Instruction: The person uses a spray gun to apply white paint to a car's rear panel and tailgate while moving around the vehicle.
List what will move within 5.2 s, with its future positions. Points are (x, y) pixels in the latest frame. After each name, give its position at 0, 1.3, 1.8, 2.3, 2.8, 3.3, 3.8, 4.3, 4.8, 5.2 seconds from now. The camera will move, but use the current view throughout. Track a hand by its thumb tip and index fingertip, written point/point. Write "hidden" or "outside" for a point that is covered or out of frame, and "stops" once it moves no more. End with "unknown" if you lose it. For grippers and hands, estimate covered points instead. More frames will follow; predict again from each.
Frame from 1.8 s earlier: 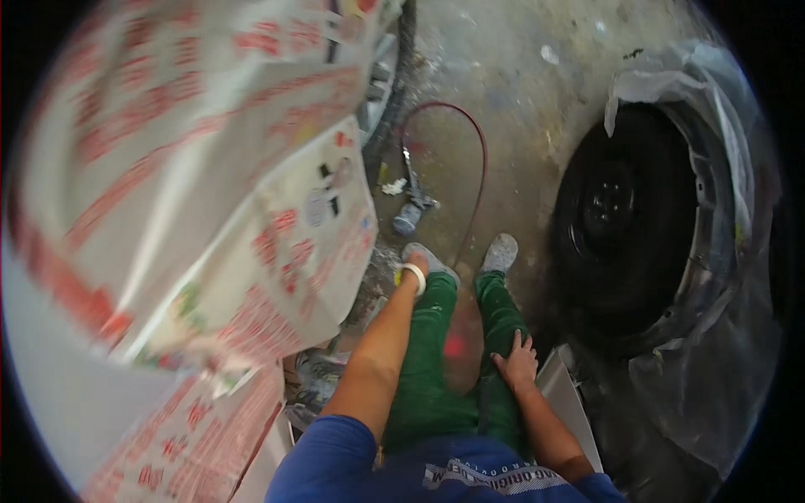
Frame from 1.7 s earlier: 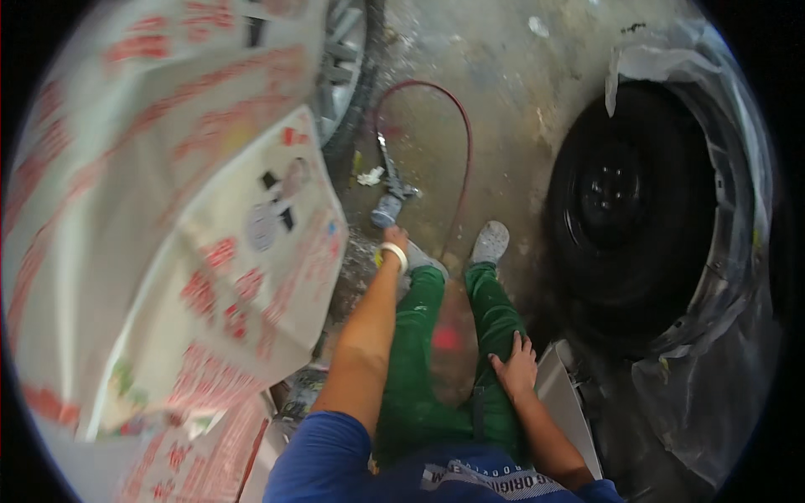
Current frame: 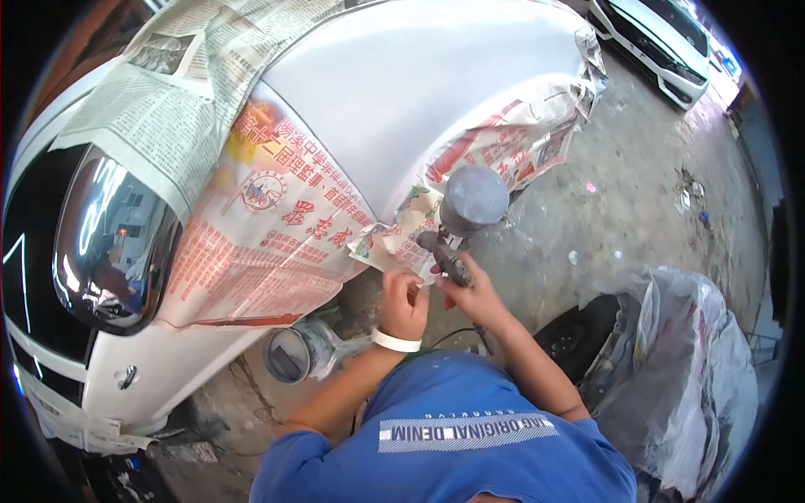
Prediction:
gray paint spray gun with cup and air hose: (459, 224) (444, 221) (434, 216) (485, 191) (471, 181) (489, 170) (498, 152) (461, 153) (532, 115) (453, 119)
left hand: (431, 294)/(431, 283) (445, 312)/(457, 303) (454, 306)/(463, 299) (475, 283)/(486, 282) (470, 276)/(481, 274) (478, 259)/(493, 256) (484, 219)/(510, 216) (449, 213)/(485, 208) (475, 176)/(516, 171) (419, 178)/(475, 170)
right hand: (439, 285)/(440, 266) (414, 265)/(432, 248) (409, 260)/(424, 241) (440, 233)/(454, 223) (429, 231)/(444, 213) (444, 215)/(459, 197) (445, 196)/(458, 185) (412, 206)/(429, 192) (453, 158)/(466, 150) (383, 181)/(407, 169)

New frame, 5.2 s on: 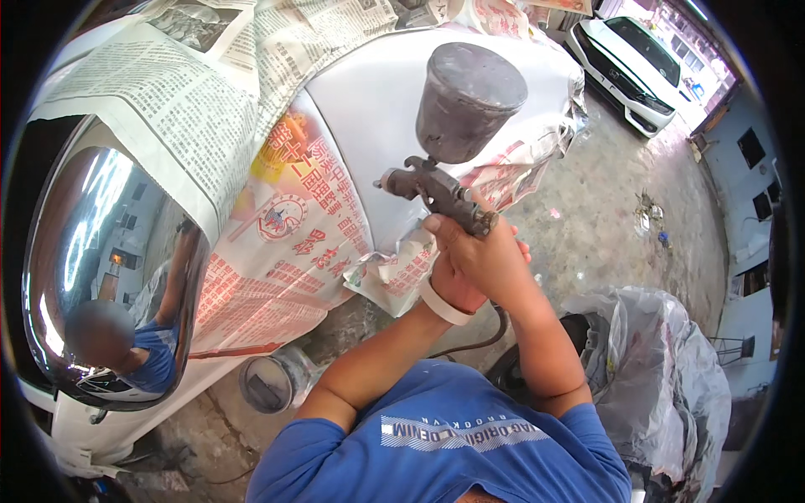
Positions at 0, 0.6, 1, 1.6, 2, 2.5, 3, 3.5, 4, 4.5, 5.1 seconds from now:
gray paint spray gun with cup and air hose: (448, 151) (438, 120) (489, 80) (450, 61) (528, 37) (542, 6) (519, 4) (557, 15) (594, 33) (590, 36) (587, 30)
left hand: (447, 217)/(501, 214) (439, 193)/(501, 177) (480, 169)/(528, 164) (464, 152)/(512, 143) (522, 123)/(546, 124) (544, 70)/(568, 92) (540, 60)/(557, 49) (569, 58)/(580, 69) (600, 64)/(608, 65) (593, 65)/(601, 65) (594, 61)/(602, 61)
right hand: (432, 223)/(448, 211) (421, 195)/(439, 188) (436, 140)/(449, 141) (421, 110)/(442, 135) (506, 64)/(508, 86) (551, 20)/(539, 38) (522, 20)/(534, 45) (555, 26)/(560, 42) (592, 38)/(595, 51) stops

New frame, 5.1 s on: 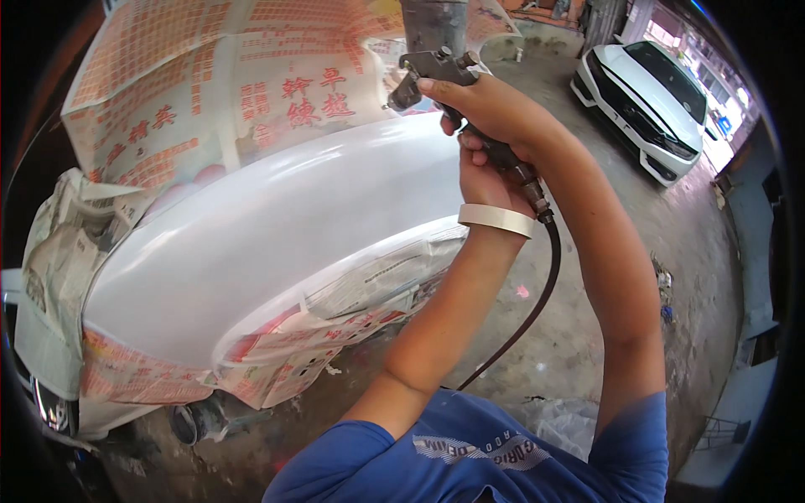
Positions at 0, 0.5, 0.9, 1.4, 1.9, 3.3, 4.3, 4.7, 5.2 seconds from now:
gray paint spray gun with cup and air hose: (438, 65) (534, 80) (564, 95) (523, 111) (509, 143) (478, 219) (434, 260) stops
left hand: (469, 131)/(487, 128) (548, 136)/(557, 141) (562, 142)/(572, 141) (537, 177)/(552, 176) (513, 215)/(537, 209) (469, 298)/(491, 290) (426, 356)/(430, 354) (434, 355)/(441, 352) (438, 360)/(447, 359)
right hand: (420, 85)/(446, 115) (523, 93)/(534, 115) (547, 102)/(553, 119) (512, 133)/(521, 153) (493, 173)/(501, 199) (440, 283)/(449, 277) (404, 314)/(407, 300) (408, 310)/(413, 291) (410, 311)/(419, 289)

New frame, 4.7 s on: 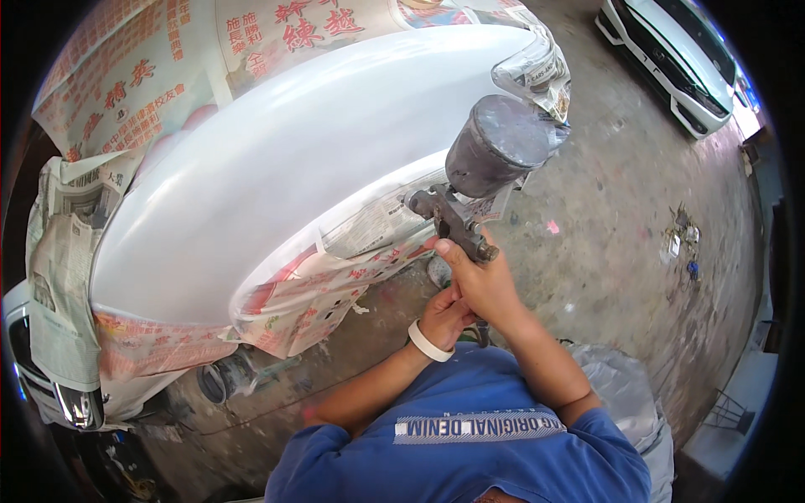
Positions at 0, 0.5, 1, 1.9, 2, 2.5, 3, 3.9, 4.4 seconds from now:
gray paint spray gun with cup and air hose: (468, 186) (472, 191) (515, 166) (556, 146) (555, 143) (574, 120) (543, 127) (464, 119) (396, 207)
left hand: (468, 295)/(476, 291) (472, 301)/(482, 300) (492, 293)/(498, 274) (491, 355)/(487, 348) (491, 354)/(488, 347) (496, 340)/(500, 331) (495, 348)/(500, 337) (482, 313)/(482, 304) (451, 319)/(447, 321)
right hand: (441, 244)/(444, 222) (443, 245)/(451, 220) (488, 210)/(495, 207) (538, 178)/(537, 182) (539, 175)/(537, 177) (550, 139)/(552, 148) (530, 169)/(533, 169) (446, 188)/(464, 181) (381, 296)/(383, 259)

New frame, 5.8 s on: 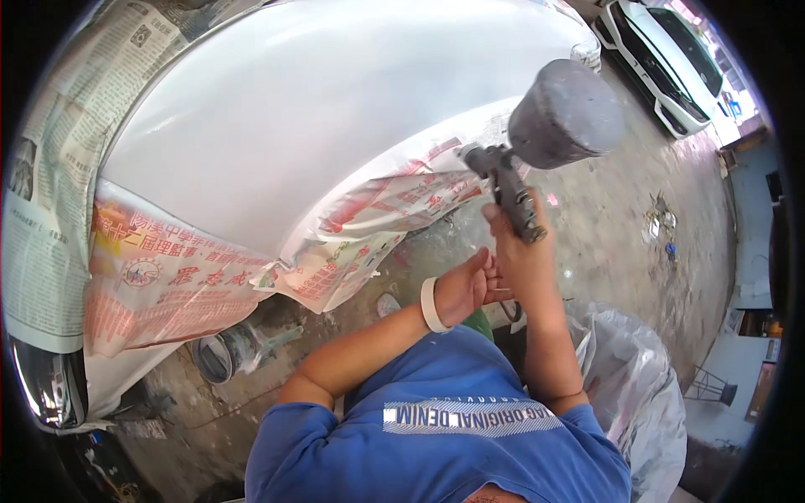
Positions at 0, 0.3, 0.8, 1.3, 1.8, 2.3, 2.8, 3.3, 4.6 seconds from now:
gray paint spray gun with cup and air hose: (528, 153) (480, 153) (518, 126) (398, 139) (493, 94) (594, 90) (519, 73) (554, 34) (568, 6)
left hand: (484, 244)/(518, 260) (467, 251)/(504, 259) (463, 261)/(497, 277) (430, 244)/(471, 231) (471, 184)/(509, 180) (538, 159)/(567, 154) (481, 156)/(520, 153) (522, 111)/(569, 105) (548, 96)/(569, 129)
right hand: (478, 215)/(496, 199) (444, 221)/(466, 202) (466, 191)/(483, 181) (364, 231)/(390, 203) (440, 168)/(458, 158) (553, 125)/(555, 127) (480, 120)/(486, 152) (530, 63)/(530, 88) (546, 26)/(549, 49)

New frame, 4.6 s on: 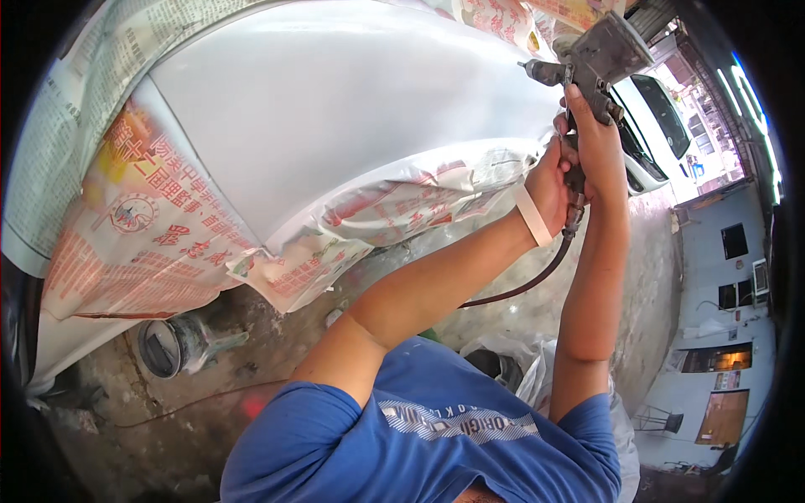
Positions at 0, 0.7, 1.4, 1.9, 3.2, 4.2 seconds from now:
gray paint spray gun with cup and air hose: (586, 78) (454, 59) (526, 183) (396, 220) (570, 186) (573, 157)
left hand: (551, 138)/(564, 164) (440, 169)/(485, 153) (475, 241)/(503, 248) (417, 264)/(445, 264) (539, 214)/(548, 219) (557, 194)/(563, 197)
right hand: (569, 89)/(563, 104) (414, 113)/(422, 133) (475, 222)/(484, 219) (383, 271)/(402, 250) (564, 197)/(555, 194) (571, 174)/(570, 173)

